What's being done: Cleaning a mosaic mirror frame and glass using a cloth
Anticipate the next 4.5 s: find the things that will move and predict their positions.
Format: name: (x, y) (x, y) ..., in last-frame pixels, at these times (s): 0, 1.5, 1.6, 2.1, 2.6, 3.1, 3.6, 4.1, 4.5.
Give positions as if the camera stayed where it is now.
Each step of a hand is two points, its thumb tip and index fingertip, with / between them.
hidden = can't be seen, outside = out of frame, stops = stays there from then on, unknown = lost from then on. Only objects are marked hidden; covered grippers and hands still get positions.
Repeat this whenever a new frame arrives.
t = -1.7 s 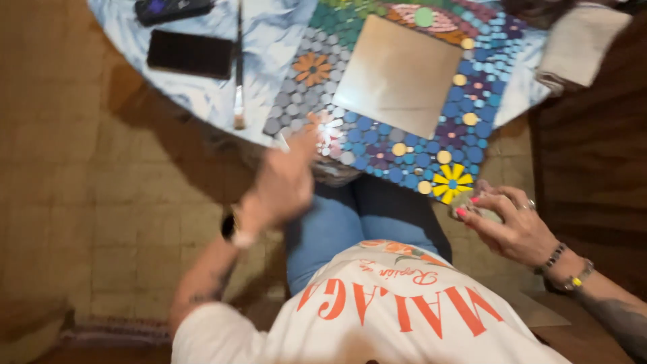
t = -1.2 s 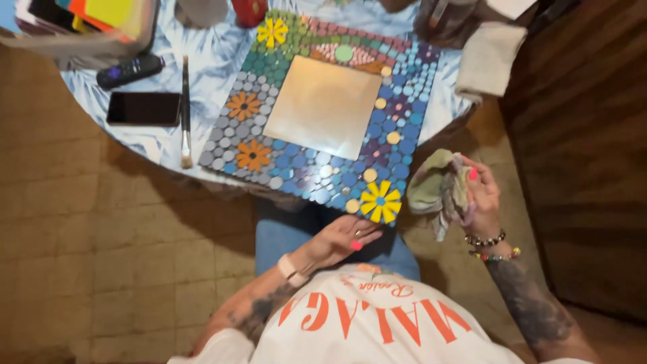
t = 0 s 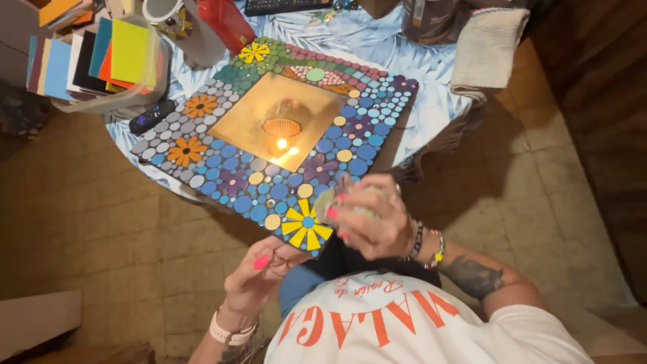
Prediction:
mosaic-framed mirror: (277, 121) (303, 94) (317, 98) (308, 99) (314, 93) (298, 96) (301, 118) (271, 64) (270, 66)
pink and green cleaning cloth: (344, 204) (388, 163) (403, 143) (424, 112) (433, 68) (424, 105) (404, 110) (344, 156) (385, 106)
left hand: (268, 259)/(290, 255) (264, 241)/(287, 215) (262, 242)/(287, 221) (238, 245)/(263, 220) (246, 237)/(273, 213) (303, 233)/(328, 220) (297, 284)/(322, 271) (133, 120)/(151, 107) (141, 95)/(165, 87)
right hand: (343, 234)/(334, 213) (388, 175)/(383, 159) (397, 152)/(405, 133) (436, 99)/(438, 117) (443, 62)/(437, 57) (428, 71)/(421, 71) (392, 82)/(404, 92) (338, 154)/(341, 151) (366, 110)/(369, 100)

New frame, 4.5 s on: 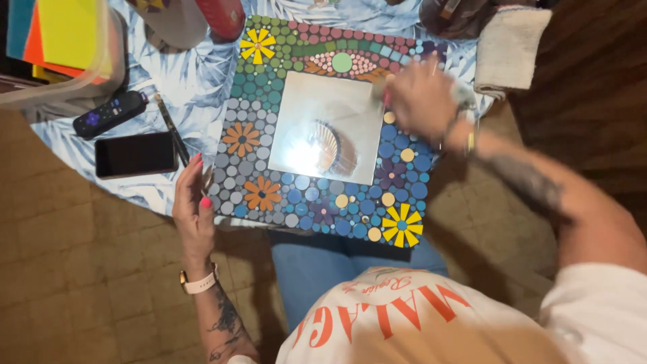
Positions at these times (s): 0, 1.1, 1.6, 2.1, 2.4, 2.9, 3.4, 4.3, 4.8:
mosaic-framed mirror: (327, 128) (318, 122) (318, 132) (313, 126) (308, 145) (310, 143) (316, 128) (314, 136) (314, 136)
pink and green cleaning cloth: (409, 91) (418, 68) (296, 46) (382, 53) (283, 48) (254, 44) (220, 154) (232, 116) (242, 87)
black-handled paintbrush: (174, 133) (174, 133) (174, 133) (174, 133) (174, 133) (174, 133) (174, 133) (124, 81) (161, 113)
left hand: (211, 201)/(204, 164) (195, 189)/(199, 146) (194, 193)/(197, 151) (193, 195)/(193, 150) (175, 209)/(181, 160) (181, 218)/(177, 172) (174, 202)/(175, 179) (99, 105)/(89, 98) (153, 121)/(137, 108)
right hand: (389, 97)/(392, 87) (413, 67)/(425, 62) (252, 54)/(262, 48) (377, 57)/(385, 43) (242, 62)/(244, 54) (248, 55)/(251, 51) (219, 169)/(220, 168) (234, 126)/(231, 114) (236, 94)/(241, 95)

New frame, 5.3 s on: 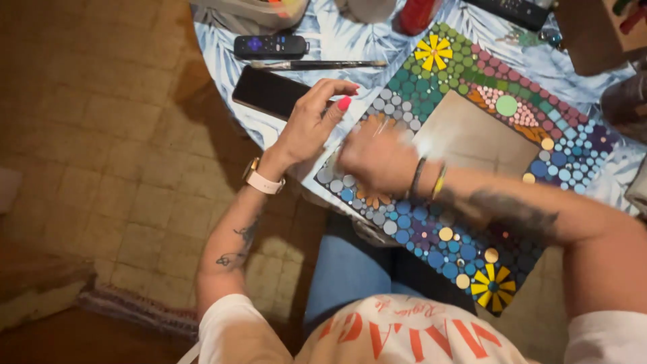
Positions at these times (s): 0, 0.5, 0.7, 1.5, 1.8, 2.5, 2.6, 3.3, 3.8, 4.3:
pink and green cleaning cloth: (369, 144) (387, 160) (413, 155) (564, 173) (567, 165) (559, 168) (552, 171) (611, 247) (557, 210) (543, 185)
left hand: (347, 101)/(358, 90) (347, 102)/(377, 90) (356, 126)/(369, 86) (551, 138)/(553, 123) (544, 124)/(542, 116) (560, 97)/(575, 119) (569, 100)/(589, 113) outside (532, 121)/(482, 78) (574, 196)/(565, 136)
right hand: (363, 166)/(357, 169) (344, 188)/(342, 175) (435, 111)/(429, 118) (594, 164)/(569, 119) (609, 156)/(572, 167) outside outside/(637, 171) outside outside (603, 171)/(632, 133)

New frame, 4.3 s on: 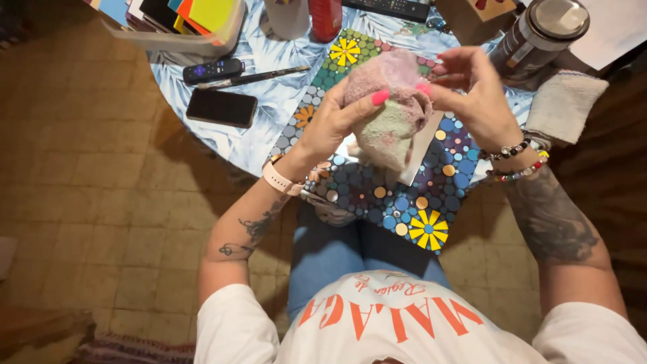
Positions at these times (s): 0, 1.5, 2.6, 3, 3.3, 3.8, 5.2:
mosaic-framed mirror: (382, 129) (364, 125) (345, 112) (340, 109) (329, 100) (322, 97) (280, 93)
pink and green cleaning cloth: (388, 109) (325, 110) (359, 64) (335, 70) (335, 69) (326, 119) (343, 174)
left hand: (383, 99)/(389, 69) (247, 137)/(249, 109) (225, 141)/(253, 111) (226, 142)/(253, 113) (222, 139)/(246, 105) (220, 137)/(241, 104) (191, 141)/(225, 107)
right hand: (423, 89)/(442, 61) (331, 136)/(306, 92) (345, 74)/(353, 56) (318, 86)/(329, 65) (327, 103)/(334, 74) (318, 135)/(324, 125) (338, 197)/(328, 185)

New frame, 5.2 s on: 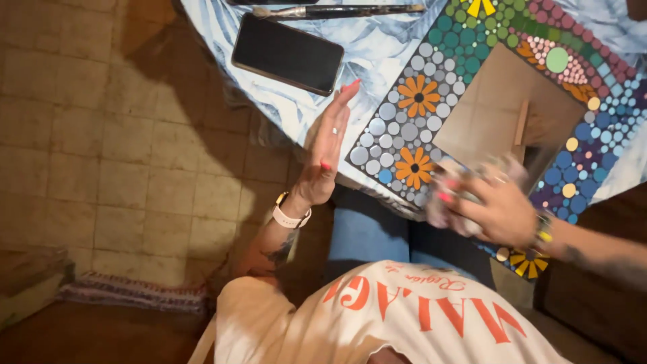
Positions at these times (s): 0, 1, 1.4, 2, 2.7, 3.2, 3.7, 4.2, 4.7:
pink and green cleaning cloth: (465, 194) (372, 134) (525, 240) (415, 84) (395, 127) (417, 124) (433, 114) (400, 181) (470, 155)
left hand: (326, 167)/(352, 91) (341, 180)/(352, 89) (335, 160)/(360, 82) (336, 140)/(348, 75) (340, 142)/(350, 77) (345, 139)/(357, 81) (353, 137)/(361, 77) (344, 156)/(355, 81) (349, 144)/(362, 83)
right hand: (452, 221)/(441, 203) (357, 174)/(344, 142) (514, 269)/(506, 244) (405, 117)/(401, 76) (393, 123)/(392, 130) (416, 141)/(401, 132) (427, 139)/(418, 107) (393, 193)/(387, 181) (446, 168)/(446, 160)

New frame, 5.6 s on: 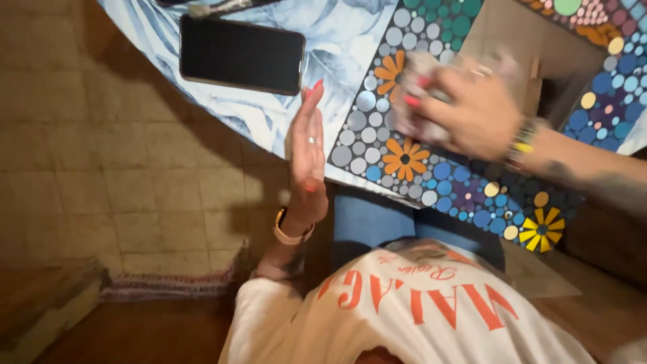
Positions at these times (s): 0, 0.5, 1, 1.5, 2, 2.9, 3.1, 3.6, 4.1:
mosaic-framed mirror: (516, 89) (516, 89) (516, 89) (516, 95) (541, 96) (536, 109) (542, 103) stops
pink and green cleaning cloth: (437, 99) (483, 117) (467, 173) (448, 171) (397, 135) (532, 214) (383, 153) (428, 169) (477, 194)
left hand: (309, 188)/(314, 94) (333, 219)/(336, 135) (465, 215)/(489, 183) (436, 181)/(501, 197) (405, 167)/(433, 161) (530, 232)/(543, 239) (395, 180)/(418, 174) (445, 196)/(463, 195) (480, 209)/(506, 216)
right hand: (420, 132)/(412, 110) (454, 135)/(462, 109) (519, 243)/(520, 222) (605, 218)/(623, 175) (553, 277)/(589, 226) (570, 291)/(628, 233) (570, 291)/(625, 230) (573, 295)/(623, 233) (569, 291)/(611, 229)

